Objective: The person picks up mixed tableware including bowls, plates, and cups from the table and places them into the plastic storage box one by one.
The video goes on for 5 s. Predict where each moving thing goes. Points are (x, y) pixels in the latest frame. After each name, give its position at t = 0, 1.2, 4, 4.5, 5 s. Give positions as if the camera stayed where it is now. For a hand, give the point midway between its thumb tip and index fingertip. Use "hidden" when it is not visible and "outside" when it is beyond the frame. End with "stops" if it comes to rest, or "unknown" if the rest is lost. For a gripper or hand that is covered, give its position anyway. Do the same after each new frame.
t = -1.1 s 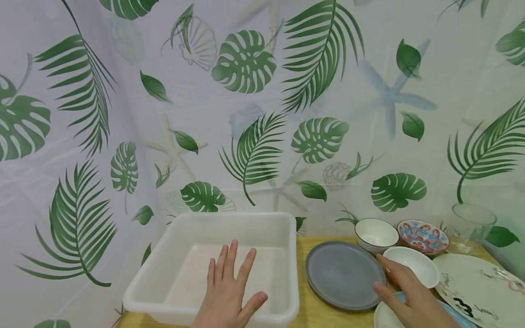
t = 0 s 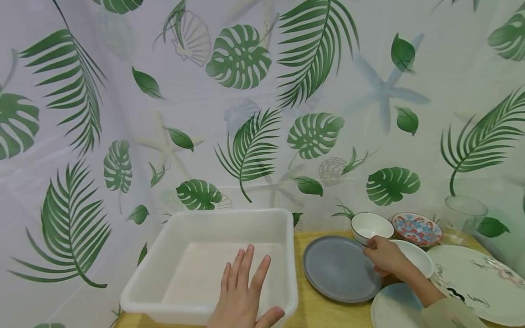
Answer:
left hand: (283, 271) (291, 279) (294, 281) (292, 279) (291, 278)
right hand: (365, 239) (363, 254) unknown

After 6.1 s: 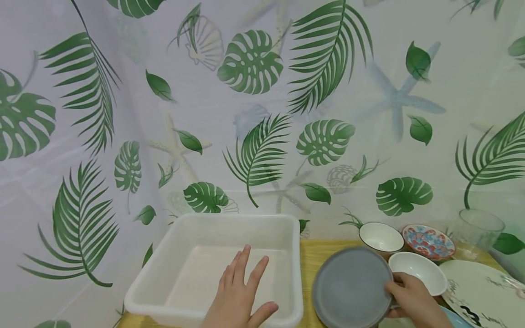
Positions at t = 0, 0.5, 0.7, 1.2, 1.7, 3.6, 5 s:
gray round plate: (353, 288) (357, 289) (359, 287) (370, 275) (374, 265) (346, 268) (340, 269)
left hand: (280, 268) (269, 261) (266, 260) (271, 251) (293, 252) (298, 248) (294, 254)
right hand: (382, 272) (387, 270) (391, 268) (405, 262) (415, 260) unknown

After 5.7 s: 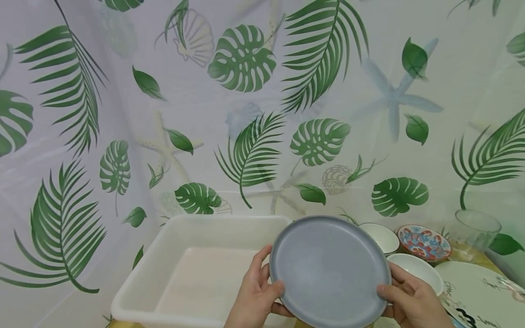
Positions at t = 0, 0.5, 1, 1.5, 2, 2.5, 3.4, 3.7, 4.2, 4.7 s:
gray round plate: (330, 272) (326, 271) (322, 271) (310, 270) (294, 263) (276, 253) (240, 242) (221, 239) (207, 241) (197, 243)
left hand: (285, 255) (282, 255) (278, 255) (267, 252) (255, 249) (239, 245) (211, 242) (196, 243) (183, 246) (173, 236)

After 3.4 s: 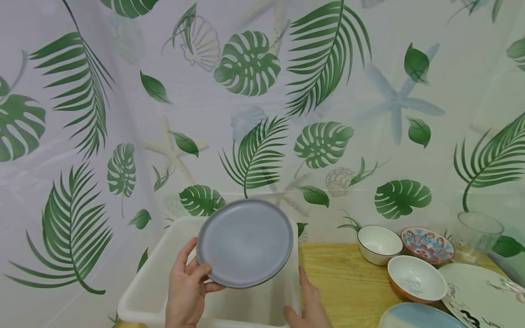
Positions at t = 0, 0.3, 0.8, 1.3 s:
gray round plate: (245, 243) (226, 240) (211, 242) (202, 245)
left hand: (216, 243) (201, 245) (188, 248) (178, 238)
right hand: (298, 276) (294, 279) (288, 284) (287, 284)

